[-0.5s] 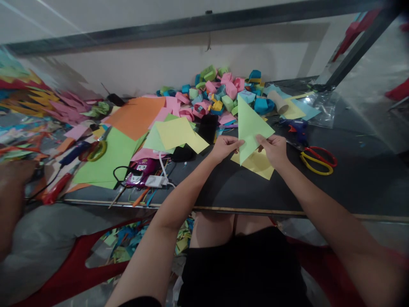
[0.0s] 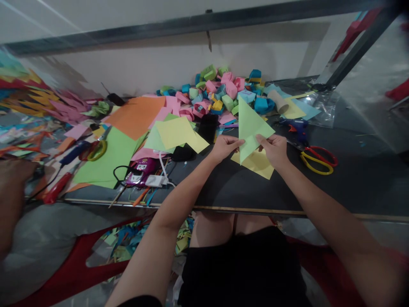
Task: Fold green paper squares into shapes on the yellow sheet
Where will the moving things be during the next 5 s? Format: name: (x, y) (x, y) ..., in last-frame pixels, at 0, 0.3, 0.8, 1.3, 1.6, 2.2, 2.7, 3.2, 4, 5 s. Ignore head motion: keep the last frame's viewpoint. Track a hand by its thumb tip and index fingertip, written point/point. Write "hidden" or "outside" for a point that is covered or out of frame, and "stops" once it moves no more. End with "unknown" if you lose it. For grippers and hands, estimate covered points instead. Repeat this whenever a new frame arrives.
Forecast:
light green folded paper: (252, 129) (251, 128) (252, 126) (248, 123) (246, 121) (240, 133) (236, 135) (248, 139) (251, 142) (250, 154)
left hand: (246, 140)/(242, 147) (246, 139)/(241, 146) (249, 139)/(241, 147) (247, 135)/(240, 144) (244, 133)/(239, 142) (226, 118)/(223, 126) (207, 112)/(208, 107) (244, 148)/(238, 148) (242, 133)/(233, 144) (247, 144)/(243, 147)
right hand: (252, 133)/(258, 144) (253, 135)/(255, 142) (237, 150)/(239, 153) (236, 159)/(238, 156) (238, 159)/(239, 154) (236, 160)/(241, 160) (251, 148)/(251, 151) (256, 133)/(255, 134) (255, 134)/(257, 139) (263, 128)/(259, 133)

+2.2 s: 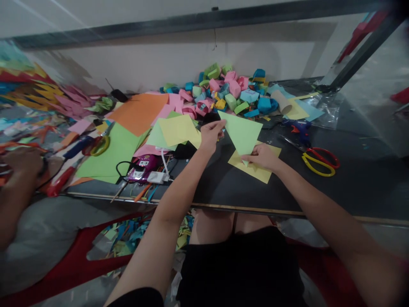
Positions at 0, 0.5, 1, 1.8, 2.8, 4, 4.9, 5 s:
light green folded paper: (242, 132) (239, 134) (250, 139) (254, 141) (252, 154) (253, 157) (240, 173) (239, 168)
left hand: (229, 117)/(226, 125) (210, 110)/(211, 105) (246, 147)/(240, 147) (244, 132)/(236, 143) (249, 143)/(245, 147) (249, 147)/(246, 148) (250, 144)/(247, 145) (245, 138)/(244, 139)
right hand: (238, 159)/(243, 159) (253, 148)/(253, 150) (259, 133)/(258, 134) (257, 134)/(259, 139) (266, 128)/(262, 133) (271, 126)/(267, 129) (240, 148)/(244, 153) (238, 148)/(243, 153)

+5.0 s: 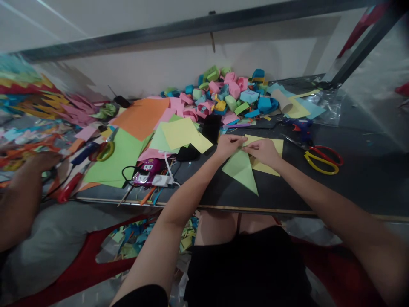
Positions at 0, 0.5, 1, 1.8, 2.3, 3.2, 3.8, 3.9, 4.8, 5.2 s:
light green folded paper: (241, 169) (228, 150) (244, 160) (260, 136) (257, 136) (255, 133) (237, 120) (237, 119) (239, 120) (237, 117)
left hand: (246, 138)/(245, 140) (216, 119)/(218, 120) (243, 128)/(241, 126) (247, 134)/(242, 141) (247, 134)/(242, 141) (241, 128)/(238, 138) (226, 120)/(225, 133) (225, 120)/(223, 133) (247, 130)/(241, 138) (237, 137)/(234, 137)
right hand: (239, 149)/(245, 154) (240, 177)/(248, 178) (237, 158)/(246, 158) (253, 138)/(253, 139) (251, 138)/(251, 140) (250, 140)/(251, 141) (249, 144)/(248, 145) (248, 146)/(246, 142) (249, 141)/(256, 151) (248, 150)/(250, 128)

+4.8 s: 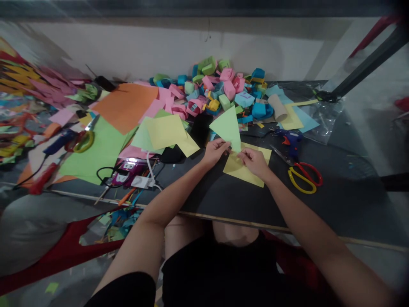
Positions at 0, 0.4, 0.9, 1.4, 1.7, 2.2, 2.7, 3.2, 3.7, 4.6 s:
light green folded paper: (228, 128) (228, 123) (251, 140) (249, 138) (252, 136) (252, 138) (253, 139) (255, 138) (256, 136) (236, 136)
left hand: (234, 141)/(229, 146) (225, 145)/(223, 143) (234, 157)/(235, 144) (235, 162)/(233, 162) (235, 167)/(234, 163) (232, 166)/(231, 159) (233, 168)/(229, 161) (235, 168)/(233, 167) (235, 158)/(229, 165) (237, 156)/(229, 161)
right hand: (236, 152)/(242, 161) (233, 163)/(238, 139) (244, 144)/(250, 141) (245, 141)/(252, 140) (249, 138)/(254, 137) (252, 138)/(255, 139) (252, 139)/(257, 141) (253, 137)/(258, 137) (254, 138)/(257, 138) (246, 145)/(247, 146)

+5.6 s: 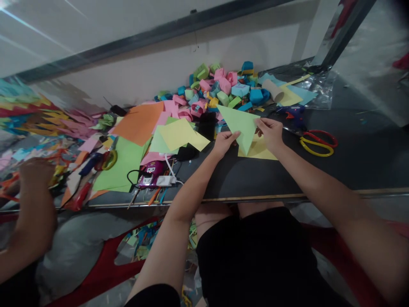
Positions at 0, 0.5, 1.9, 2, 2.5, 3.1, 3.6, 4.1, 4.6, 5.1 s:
light green folded paper: (242, 125) (240, 124) (234, 121) (233, 121) (231, 125) (237, 126) (237, 128) (243, 132) stops
left hand: (241, 129)/(235, 142) (240, 127)/(232, 142) (236, 123)/(229, 139) (233, 123)/(228, 137) (223, 118)/(222, 127) (232, 124)/(229, 131) (234, 126)/(229, 133) (242, 134)/(240, 132) (242, 131)/(239, 126) (247, 138)/(240, 143)
right hand: (253, 117)/(253, 122) (246, 125)/(248, 131) (240, 153)/(241, 151) (240, 153)/(241, 151) (240, 138)/(242, 140) (245, 128)/(245, 132) (247, 135)/(238, 127) (241, 133)/(241, 136) (244, 131)/(243, 135) (245, 128)/(246, 127)

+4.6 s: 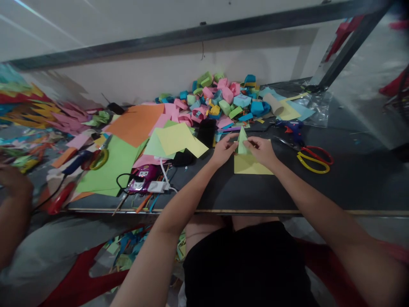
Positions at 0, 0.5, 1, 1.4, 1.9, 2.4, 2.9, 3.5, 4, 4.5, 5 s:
light green folded paper: (243, 142) (245, 142) (252, 153) (249, 148) (247, 147) (251, 147) (249, 147) (252, 148) (252, 149) (246, 147) (248, 147)
left hand: (242, 142)/(240, 136) (247, 149)/(239, 153) (248, 152)/(240, 158) (243, 145)/(236, 151) (242, 141)/(233, 138) (244, 144)/(238, 147) (243, 143)/(232, 141) (244, 146)/(238, 147) (242, 146)/(238, 150) (239, 141)/(231, 138) (239, 142)/(232, 139)
right hand: (244, 141)/(243, 145) (246, 139)/(246, 138) (248, 136)/(249, 138) (254, 132)/(256, 133) stops

